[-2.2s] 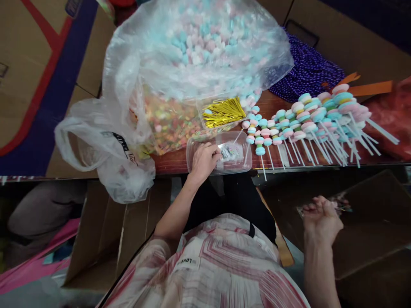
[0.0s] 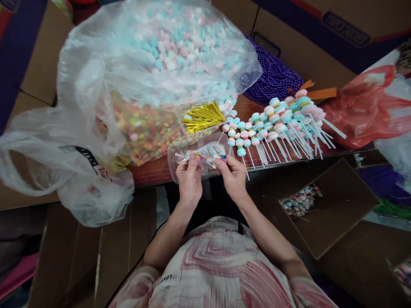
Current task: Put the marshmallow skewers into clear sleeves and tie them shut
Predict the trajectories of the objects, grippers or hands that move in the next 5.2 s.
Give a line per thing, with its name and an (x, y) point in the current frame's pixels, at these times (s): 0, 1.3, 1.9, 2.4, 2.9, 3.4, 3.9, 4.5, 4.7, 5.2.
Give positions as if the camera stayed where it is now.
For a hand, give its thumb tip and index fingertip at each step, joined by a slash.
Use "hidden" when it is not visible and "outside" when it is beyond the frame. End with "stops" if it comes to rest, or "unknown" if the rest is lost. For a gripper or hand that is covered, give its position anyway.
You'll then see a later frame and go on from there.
pastel marshmallow skewer: (245, 135) (245, 135) (247, 135) (241, 150) (235, 159) (231, 158) (225, 158) (217, 157) (213, 155) (212, 145)
clear printed sleeve: (204, 158) (218, 153) (209, 148) (207, 144) (204, 148) (204, 149) (201, 148) (203, 143) (200, 139) (207, 139)
left hand: (196, 153)/(196, 160) (208, 145)/(205, 152) (194, 134)/(199, 145) (191, 132)/(195, 142) (188, 133)/(189, 142) (189, 132)/(192, 143) (188, 133)/(193, 142) (211, 140)/(211, 147) (208, 139)/(209, 146) (218, 147)/(218, 152)
right hand: (215, 158)/(223, 173) (239, 151)/(241, 169) (256, 150)/(252, 154) (260, 166)/(256, 168) (256, 170)/(254, 174) (251, 169)/(250, 176) (245, 169)/(242, 176) (230, 173)/(229, 182) (227, 171)/(225, 179) (222, 159)/(223, 171)

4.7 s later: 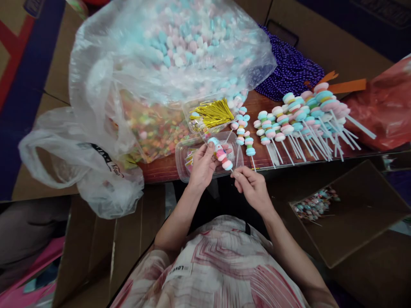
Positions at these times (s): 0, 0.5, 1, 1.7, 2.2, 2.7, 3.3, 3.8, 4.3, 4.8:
pastel marshmallow skewer: (221, 155) (220, 145) (215, 146) (181, 135) (176, 130) (178, 128) (184, 130) (184, 131) (185, 130) (214, 133)
clear printed sleeve: (208, 139) (215, 139) (215, 145) (182, 134) (178, 129) (180, 127) (186, 128) (185, 130) (186, 128) (215, 131)
gold twist tie: hidden hidden hidden hidden hidden hidden hidden hidden (210, 120) (208, 149)
left hand: (216, 138)/(217, 145) (226, 146)/(226, 152) (220, 142)/(222, 147) (198, 148)/(203, 144) (186, 141)/(192, 143) (186, 141)/(187, 147) (189, 142)/(191, 148) (188, 144)/(184, 147) (189, 142)/(186, 146) unknown
right hand: (235, 172)/(233, 180) (230, 160)/(231, 172) (229, 175)/(229, 184) (199, 154)/(205, 167) (215, 113)/(213, 117) (213, 109)/(212, 109) (214, 103)/(209, 105) (209, 110)/(205, 114) (206, 113)/(206, 120) (210, 150)/(213, 156)

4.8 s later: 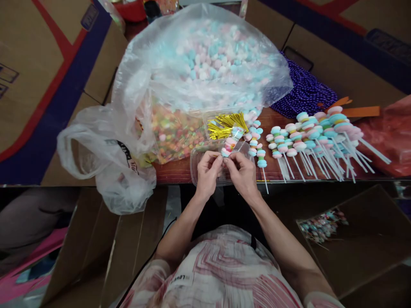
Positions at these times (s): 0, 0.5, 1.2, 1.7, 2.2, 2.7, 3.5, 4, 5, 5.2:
pastel marshmallow skewer: (231, 143) (238, 145) (247, 153) (242, 149) (242, 164) (285, 178) hidden hidden hidden hidden
clear printed sleeve: (232, 141) (238, 144) (248, 151) (243, 147) (241, 163) (285, 176) hidden hidden hidden hidden
clear printed sleeve: hidden hidden hidden hidden hidden hidden (233, 168) (239, 166) (240, 160) (238, 159)
gold twist tie: (223, 157) (230, 162) (237, 169) (240, 166) (251, 164) (280, 196) hidden hidden hidden hidden
right hand: (226, 159)/(227, 165) (231, 162)/(233, 168) (238, 167)/(239, 172) (242, 169)/(234, 167) (254, 165)/(250, 170) (280, 199)/(273, 202) (234, 185)/(237, 177) (256, 170)/(255, 179) (288, 157)/(279, 164) (276, 165)/(269, 165)

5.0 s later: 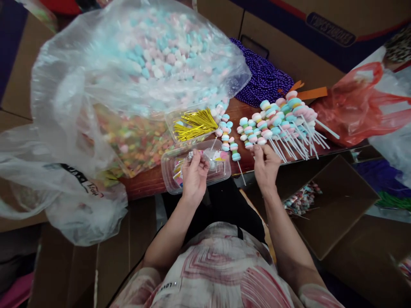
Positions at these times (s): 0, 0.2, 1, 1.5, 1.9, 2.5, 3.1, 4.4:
pastel marshmallow skewer: (244, 138) (244, 138) (244, 138) (244, 137) (232, 158) (227, 164) (211, 156) (161, 148)
clear printed sleeve: (211, 157) (208, 156) (215, 157) (206, 154) (202, 152) (202, 156) (207, 153) (159, 146)
left hand: (198, 146)/(198, 155) (197, 144)/(198, 152) (201, 145)/(200, 153) (194, 141)/(194, 150) (191, 140)/(192, 148) (197, 144)/(196, 151) (211, 152)/(208, 154) (179, 159)/(185, 151)
right hand: (255, 146)/(249, 154) (243, 156)/(237, 157) (241, 151)/(239, 161) (256, 147)/(254, 147) (250, 172)/(247, 172) (247, 173)/(244, 175) (229, 171)/(226, 174) (185, 159)/(194, 176)

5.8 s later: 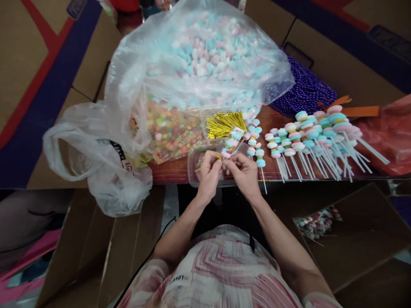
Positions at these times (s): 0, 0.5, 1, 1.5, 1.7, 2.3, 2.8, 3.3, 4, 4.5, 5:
pastel marshmallow skewer: (232, 143) (244, 150) (253, 154) (244, 148) (244, 148) (285, 180) (300, 187) hidden hidden hidden hidden
clear printed sleeve: (232, 141) (245, 148) (254, 152) (245, 146) (245, 146) (286, 178) (300, 185) hidden hidden hidden hidden
clear printed sleeve: hidden hidden hidden hidden hidden hidden hidden (224, 161) (239, 161) (242, 173) (241, 168)
gold twist tie: (219, 157) (234, 166) (242, 169) (238, 164) (239, 165) (281, 187) (298, 207) hidden hidden hidden hidden
right hand: (223, 160)/(228, 167) (238, 167)/(240, 173) (242, 169)/(249, 177) (244, 172)/(236, 168) (244, 172)/(236, 169) (288, 188)/(281, 190) (299, 213)/(294, 219) (312, 198)/(313, 201) (246, 175)/(245, 180) (257, 174)/(259, 192) (268, 172)/(262, 189)

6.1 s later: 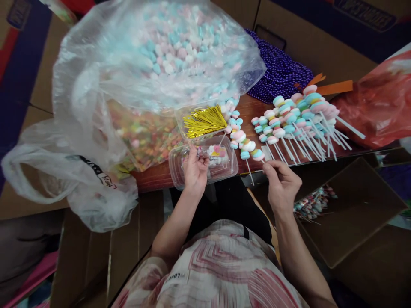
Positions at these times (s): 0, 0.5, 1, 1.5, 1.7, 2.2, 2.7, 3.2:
pastel marshmallow skewer: (249, 145) (242, 161) (238, 163) (228, 164) (227, 164) (223, 161) (216, 155) (207, 149)
clear printed sleeve: (207, 153) (208, 154) (208, 154) (206, 153) (205, 152) (205, 149) (210, 150) (202, 144)
right hand: (266, 164)/(262, 166) (266, 176)/(262, 178) (263, 178)/(259, 180) (250, 177)/(247, 180) (247, 177)/(244, 180) (242, 177)/(239, 182) (230, 170)/(229, 179) (227, 171)/(226, 178)

